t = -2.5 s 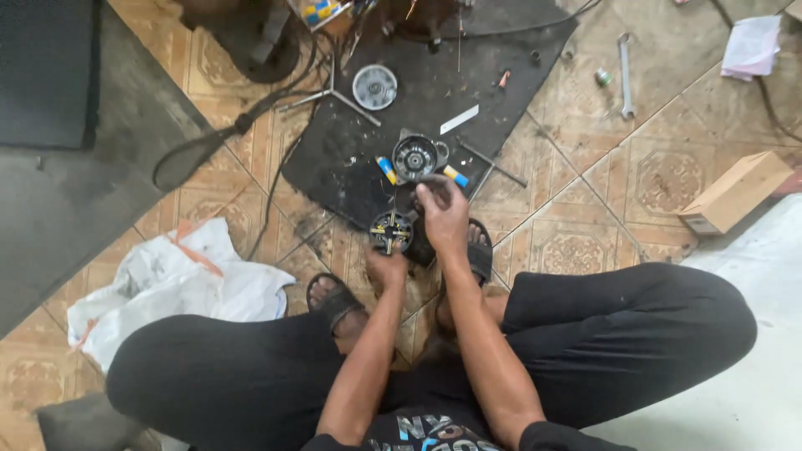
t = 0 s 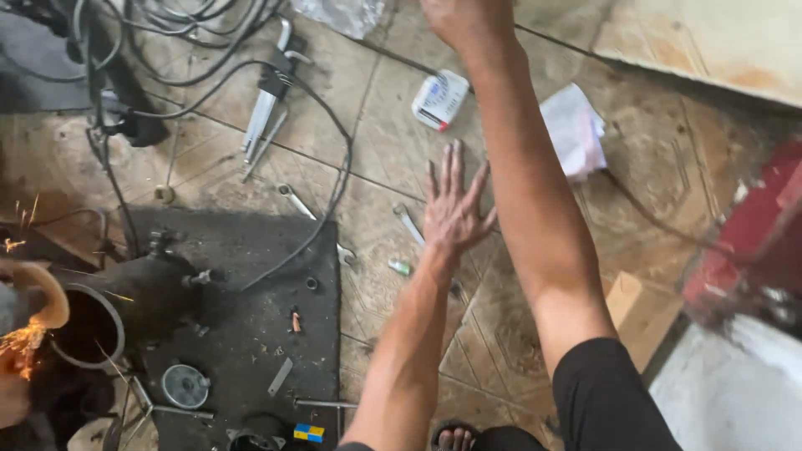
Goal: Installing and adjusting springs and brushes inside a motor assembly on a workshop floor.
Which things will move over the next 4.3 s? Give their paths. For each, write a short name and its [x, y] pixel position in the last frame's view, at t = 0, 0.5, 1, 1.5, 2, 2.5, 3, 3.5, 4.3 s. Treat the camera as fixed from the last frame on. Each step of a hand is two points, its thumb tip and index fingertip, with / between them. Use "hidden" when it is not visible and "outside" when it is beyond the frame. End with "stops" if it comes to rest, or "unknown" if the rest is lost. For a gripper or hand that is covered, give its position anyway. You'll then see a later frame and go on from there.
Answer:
pliers with black and red handles: hidden hidden hidden [415, 360] outside outside outside outside outside
left hand: [503, 207]/[489, 159] [492, 249]/[491, 209] [494, 228]/[474, 179] [439, 304]/[450, 277] outside outside outside outside outside

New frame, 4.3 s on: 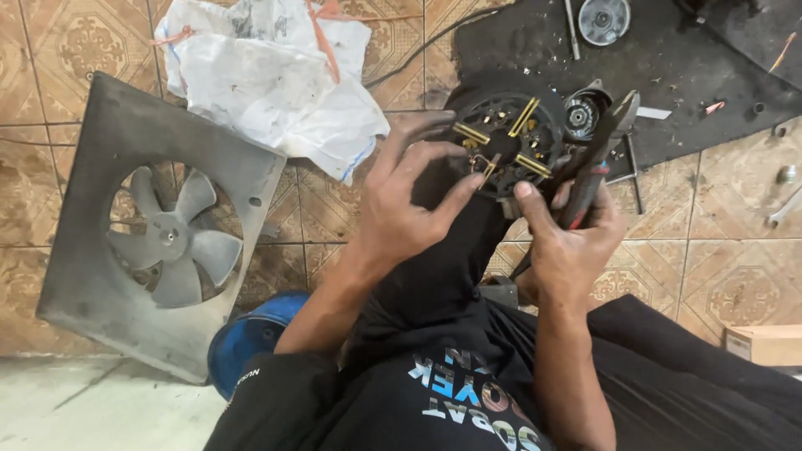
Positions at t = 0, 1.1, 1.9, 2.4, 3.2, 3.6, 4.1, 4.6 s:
round black brush holder plate with brass guides: [504, 145] [526, 169] [528, 155] [522, 153] [527, 146] [518, 147] [514, 154] [531, 175]
pliers with black and red handles: [594, 163] [530, 251] [587, 238] [575, 232] [573, 240] [571, 245] [545, 253] [522, 255]
left hand: [479, 182]/[462, 149] [487, 189]/[490, 179] [504, 195]/[508, 189] [508, 193]/[511, 187] [504, 184]/[484, 174] [504, 194]/[489, 175] [504, 199]/[493, 192] [490, 193]/[494, 192]
right hand: [527, 189]/[558, 206] [547, 261]/[522, 276] [612, 254]/[577, 230] [590, 246]/[566, 219] [589, 258]/[552, 273] [589, 263]/[558, 281] [565, 271]/[535, 274] [506, 283]/[513, 281]

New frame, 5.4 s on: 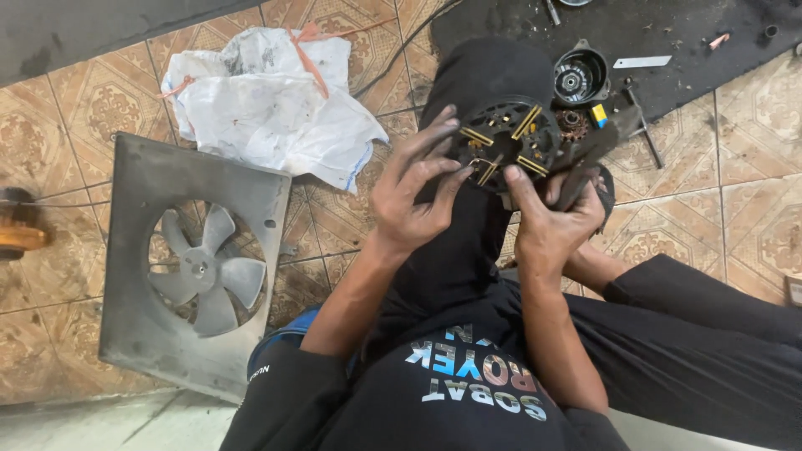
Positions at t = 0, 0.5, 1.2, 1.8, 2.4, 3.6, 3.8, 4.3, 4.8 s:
round black brush holder plate with brass guides: [505, 147] [512, 151] [509, 150] [506, 149] [508, 131] [485, 134] stops
pliers with black and red handles: [586, 160] [591, 177] [587, 170] [590, 167] [599, 138] [570, 140] [566, 145] [571, 144] [574, 144]
left hand: [470, 163]/[464, 162] [459, 160]/[454, 167] [447, 176]/[459, 171] [455, 161]/[451, 167] [482, 175]/[468, 150] [458, 155]/[449, 153] [457, 158]/[452, 153] [449, 171]/[452, 160] [453, 168]/[455, 161]
right hand: [516, 168]/[549, 205] [518, 171]/[547, 215] [515, 175]/[542, 212] [514, 172]/[542, 209] [521, 153]/[552, 189] [498, 156]/[529, 188] [492, 158]/[525, 191] [499, 158]/[529, 190] [501, 159]/[531, 189]

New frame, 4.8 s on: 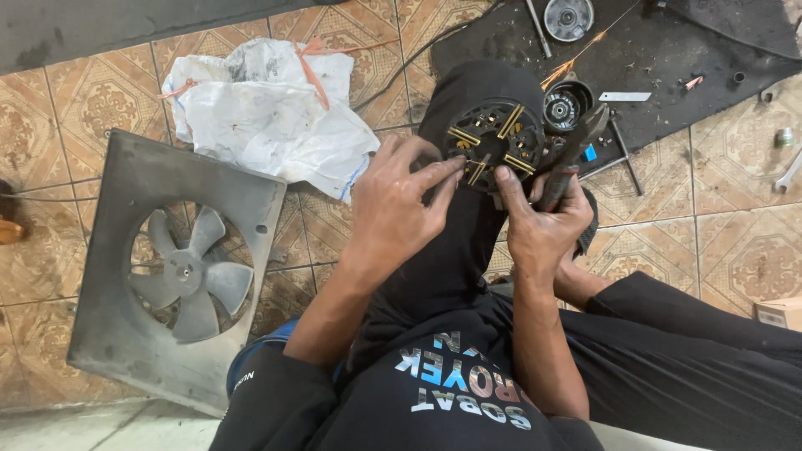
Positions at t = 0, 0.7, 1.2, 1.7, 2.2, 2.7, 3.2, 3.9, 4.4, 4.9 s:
round black brush holder plate with brass guides: [493, 147] [493, 146] [490, 145] [501, 145] [526, 73] [532, 89] [540, 107] [531, 104] [488, 88] [480, 93]
pliers with black and red handles: [570, 158] [568, 155] [565, 153] [583, 144] [532, 153] [517, 167] [503, 175] [509, 167] stops
left hand: [459, 172]/[461, 166] [464, 166]/[440, 127] [467, 163]/[451, 110] [478, 168]/[477, 114] [502, 101]/[495, 58] [504, 112]/[501, 68] [508, 126]/[509, 76] [505, 120]/[508, 74] [486, 88]/[472, 48] [479, 94]/[467, 55]
right hand: [501, 170]/[528, 199] [498, 169]/[528, 199] [499, 167]/[529, 196] [510, 168]/[546, 196] [526, 165]/[520, 170] [499, 174]/[506, 188] [493, 179]/[499, 180] [571, 127]/[578, 108] [518, 123]/[526, 123] [505, 128]/[516, 119]

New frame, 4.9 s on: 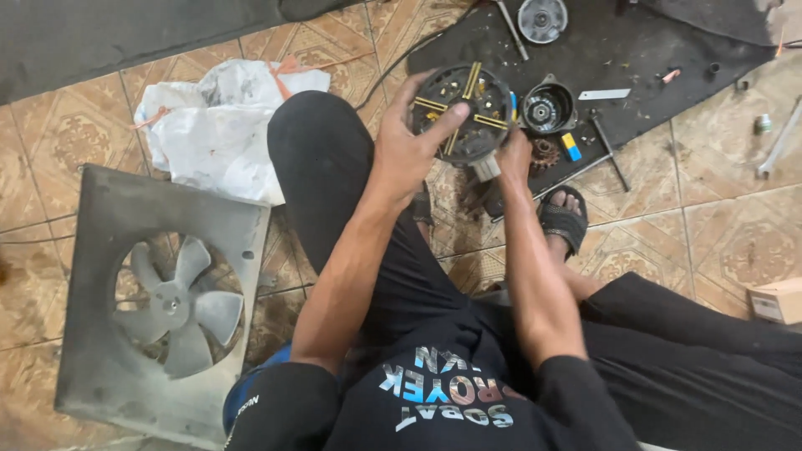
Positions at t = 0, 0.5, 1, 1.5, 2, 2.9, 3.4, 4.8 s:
round black brush holder plate with brass guides: [461, 113] [471, 114] [472, 122] [471, 124] [471, 125] [479, 132] [496, 153] [352, 102]
left hand: [460, 115]/[445, 75] [481, 123]/[462, 75] [482, 130]/[467, 86] [481, 131]/[467, 88] [480, 132]/[465, 86] [485, 138]/[474, 92] [507, 187]/[506, 111] [366, 111]/[317, 57]
right hand: [488, 135]/[499, 125] [542, 150]/[555, 135] [518, 163]/[522, 148] [511, 160]/[545, 149] [513, 158]/[542, 151] [519, 168]/[525, 147] [503, 163]/[506, 152] [422, 148]/[424, 139]

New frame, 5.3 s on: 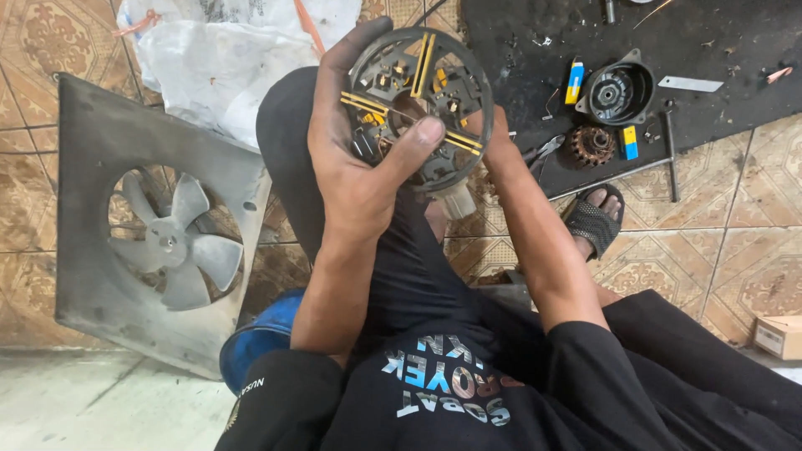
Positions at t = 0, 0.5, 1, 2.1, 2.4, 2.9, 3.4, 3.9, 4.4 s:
round black brush holder plate with brass guides: [412, 110] [419, 109] [423, 117] [428, 127] [453, 103] [469, 107] [486, 118] [488, 120] [493, 117]
left hand: [435, 130]/[376, 31] [439, 128]/[383, 26] [445, 135]/[393, 33] [450, 141]/[400, 46] [472, 115]/[426, 35] [492, 121]/[450, 23] [503, 136]/[489, 36] [506, 137]/[492, 37] [511, 135]/[498, 35]
right hand: [451, 117]/[461, 109] [453, 110]/[462, 104] [446, 117]/[463, 104] [471, 110]/[480, 95] [522, 102]/[522, 91] [547, 96]/[552, 92] [564, 183]/[609, 181] [554, 181]/[598, 178] [550, 174]/[567, 161]

